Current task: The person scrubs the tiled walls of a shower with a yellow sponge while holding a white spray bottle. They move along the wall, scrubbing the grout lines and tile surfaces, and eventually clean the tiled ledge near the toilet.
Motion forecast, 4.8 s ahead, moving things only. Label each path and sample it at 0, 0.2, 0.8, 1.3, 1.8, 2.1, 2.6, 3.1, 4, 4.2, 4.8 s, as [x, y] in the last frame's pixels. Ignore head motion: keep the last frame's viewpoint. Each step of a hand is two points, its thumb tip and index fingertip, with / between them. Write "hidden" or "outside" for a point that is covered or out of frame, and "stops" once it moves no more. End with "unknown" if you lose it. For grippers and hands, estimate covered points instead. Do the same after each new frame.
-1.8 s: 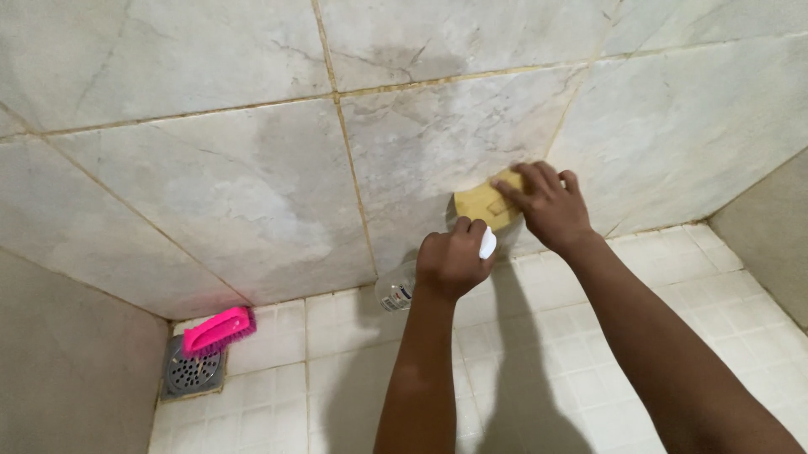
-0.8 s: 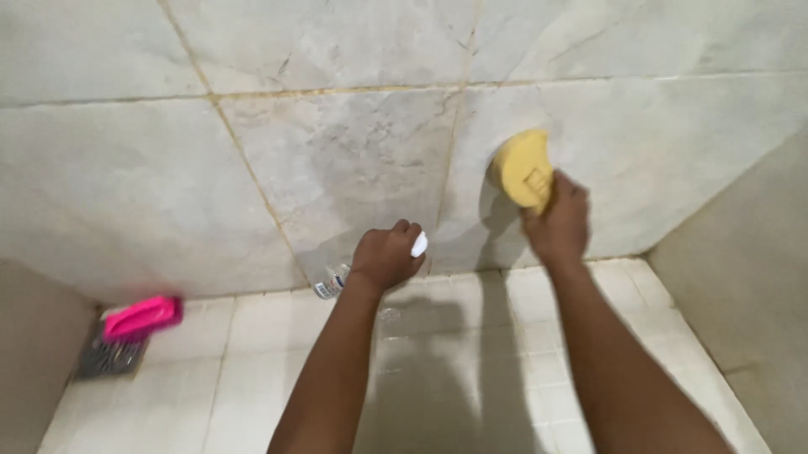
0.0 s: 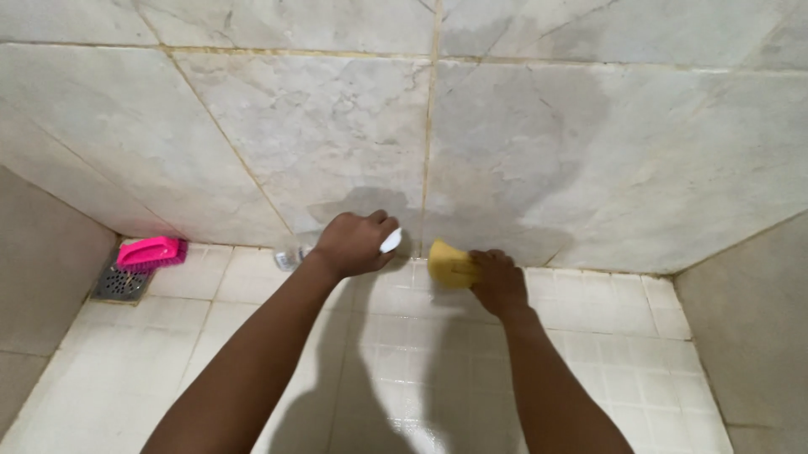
yellow sponge: [457, 266] [478, 253] [484, 207] [481, 190] [509, 137] [479, 136] [505, 95] [468, 142] [472, 159] [474, 138] [489, 156]
clear spray bottle with white nozzle: [335, 251] [370, 243] [388, 220] [364, 216] [360, 212] [352, 208] [343, 205] [346, 210] [349, 216] stops
left hand: [390, 250]/[388, 229] [427, 241]/[423, 221] [443, 214]/[444, 193] [421, 206]/[417, 193] [415, 198]/[412, 185] [409, 193]/[405, 177] [399, 196]/[393, 178] [401, 199]/[397, 180] [403, 209]/[400, 189] stops
right hand: [474, 284]/[475, 252] [497, 271]/[497, 240] [493, 234]/[499, 189] [487, 220]/[497, 174] [505, 173]/[542, 124] [477, 174]/[487, 126] [498, 138]/[521, 83] [477, 167]/[478, 130] [477, 189]/[466, 151] [482, 169]/[478, 129] [499, 184]/[489, 144]

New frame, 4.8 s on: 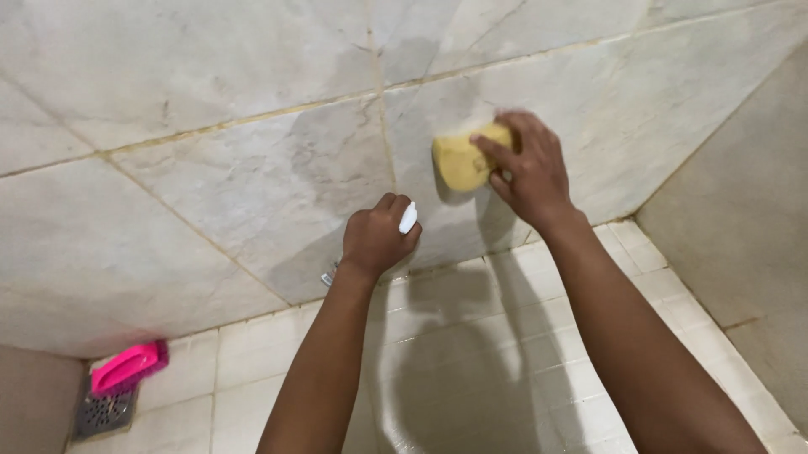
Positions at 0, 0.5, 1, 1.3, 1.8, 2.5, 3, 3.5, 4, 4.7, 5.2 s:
yellow sponge: [476, 155] [512, 153] [524, 151] [514, 115] [479, 127] [481, 111] [460, 162] [471, 175] [464, 120] [478, 151] [515, 132]
clear spray bottle with white nozzle: [366, 250] [392, 248] [389, 254] [381, 253] [371, 257] [361, 258] [366, 259] [346, 256] [346, 252] [371, 254] [377, 254]
left hand: [416, 225]/[406, 208] [444, 233]/[437, 218] [443, 242]/[437, 225] [433, 237]/[426, 219] [422, 238]/[415, 221] [411, 239]/[403, 221] [418, 240]/[410, 223] [400, 233]/[390, 218] [399, 227]/[390, 210] [423, 239]/[415, 222] [429, 237]/[421, 222]
right hand: [491, 178]/[475, 145] [521, 177]/[511, 141] [531, 176]/[536, 136] [517, 150]/[531, 102] [486, 164]/[487, 122] [486, 148]/[492, 102] [468, 190]/[461, 155] [478, 196]/[466, 168] [470, 154]/[468, 107] [487, 176]/[483, 140] [524, 161]/[528, 124]

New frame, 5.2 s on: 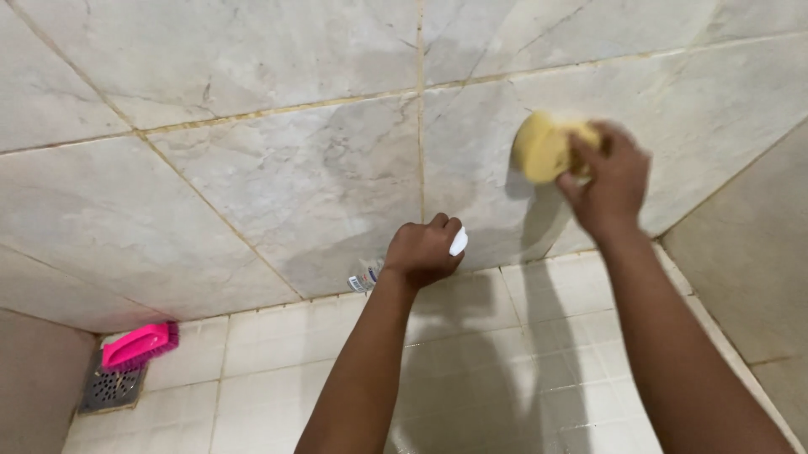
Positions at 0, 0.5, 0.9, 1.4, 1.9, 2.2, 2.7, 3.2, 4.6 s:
yellow sponge: [555, 148] [484, 180] [472, 242] [495, 173] [498, 127] [503, 147] [504, 146] [505, 161] [536, 169]
clear spray bottle with white nozzle: [401, 264] [389, 264] [385, 268] [389, 265] [391, 264] [386, 264] [392, 268] [390, 267] [410, 228]
left hand: [457, 250]/[449, 233] [443, 247]/[435, 230] [440, 251]/[432, 236] [441, 249]/[435, 233] [447, 248]/[438, 233] [442, 250]/[434, 230] [446, 252]/[438, 238] [442, 251]/[435, 237] [444, 208]/[437, 202]
right hand: [563, 178]/[571, 140] [495, 208]/[485, 175] [492, 246]/[468, 223] [503, 194]/[493, 167] [510, 161]/[508, 116] [478, 190]/[497, 127] [463, 177]/[497, 124] [467, 193]/[488, 146] [532, 199]/[550, 145]

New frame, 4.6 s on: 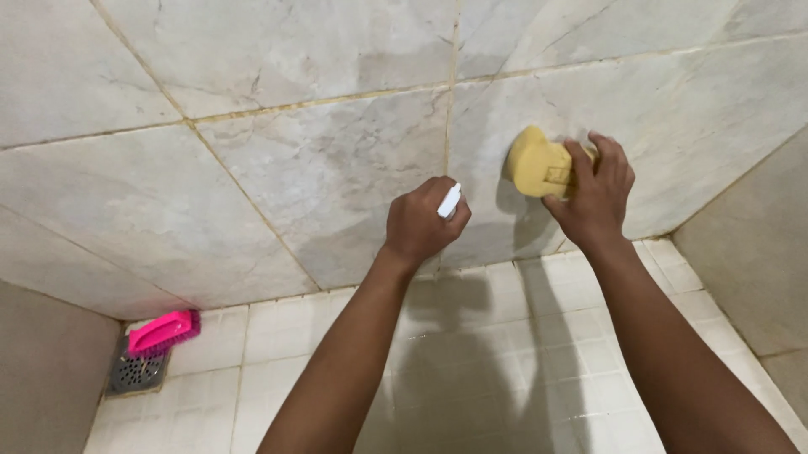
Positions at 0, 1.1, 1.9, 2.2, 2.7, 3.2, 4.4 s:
yellow sponge: [552, 165] [653, 107] [555, 167] [569, 122] [534, 192] [538, 159] [606, 157]
clear spray bottle with white nozzle: [427, 217] [479, 204] [461, 204] [458, 203] [446, 207] [449, 203] [481, 204]
left hand: [462, 199]/[455, 193] [521, 186]/[509, 189] [497, 186]/[489, 179] [494, 184]/[486, 178] [481, 187]/[474, 181] [483, 184]/[476, 175] [515, 185]/[511, 179]
right hand: [546, 195]/[567, 142] [626, 150]/[685, 91] [550, 195]/[548, 158] [566, 153]/[573, 105] [532, 204]/[517, 181] [536, 175]/[530, 148] [609, 172]/[606, 133]

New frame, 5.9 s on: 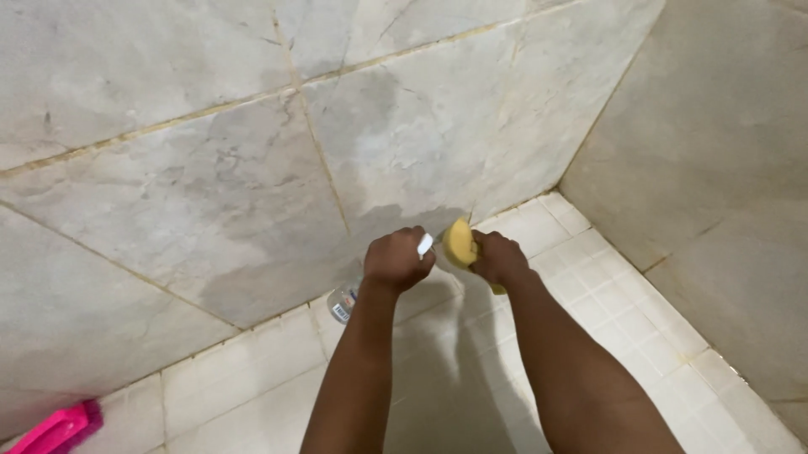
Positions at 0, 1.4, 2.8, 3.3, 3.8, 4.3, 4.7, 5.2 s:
yellow sponge: [470, 250] [500, 243] [488, 69] [450, 122] [445, 171] [438, 200] [409, 109] [403, 212]
clear spray bottle with white nozzle: [375, 280] [388, 263] [367, 244] [346, 254] [323, 266] [301, 281] [283, 293] [276, 298]
left hand: [428, 252]/[419, 245] [438, 239]/[429, 230] [405, 216]/[402, 209] [379, 232]/[375, 225] [356, 241]/[350, 239] [342, 249]/[333, 242] [324, 259]/[317, 251] [318, 261]/[311, 255]
right hand: [470, 268]/[472, 234] [492, 262]/[497, 230] [490, 105]/[497, 50] [449, 150]/[439, 111] [444, 191]/[437, 166] [451, 211]/[435, 193] [419, 144]/[407, 99] [415, 215]/[394, 198]

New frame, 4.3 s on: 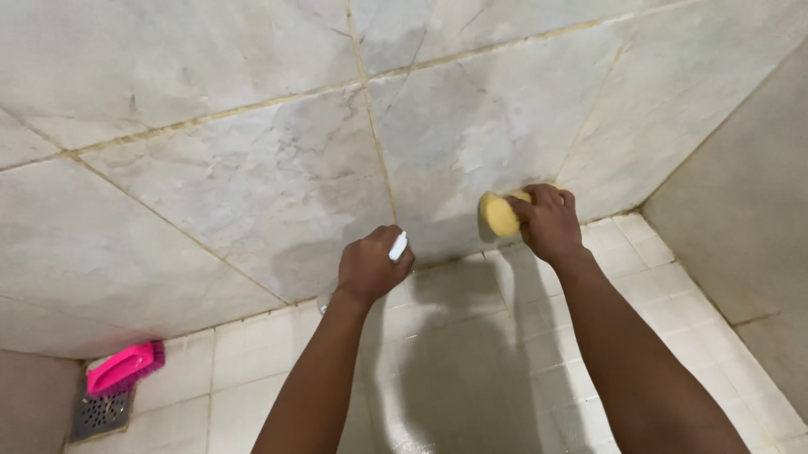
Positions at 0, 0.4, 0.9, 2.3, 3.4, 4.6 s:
yellow sponge: [514, 209] [506, 111] [475, 218] [467, 121] [499, 252] [469, 223]
clear spray bottle with white nozzle: [362, 276] [344, 286] [337, 290] [340, 287] [353, 285] [346, 285]
left hand: [407, 250]/[399, 241] [388, 257]/[382, 247] [383, 259]/[376, 251] [380, 255]/[374, 246] [396, 257]/[391, 247] [393, 256]/[386, 246]
right hand: [527, 223]/[511, 201] [509, 151]/[506, 100] [487, 223]/[467, 202] [476, 159]/[475, 112] [512, 273]/[500, 239] [489, 238]/[462, 207]

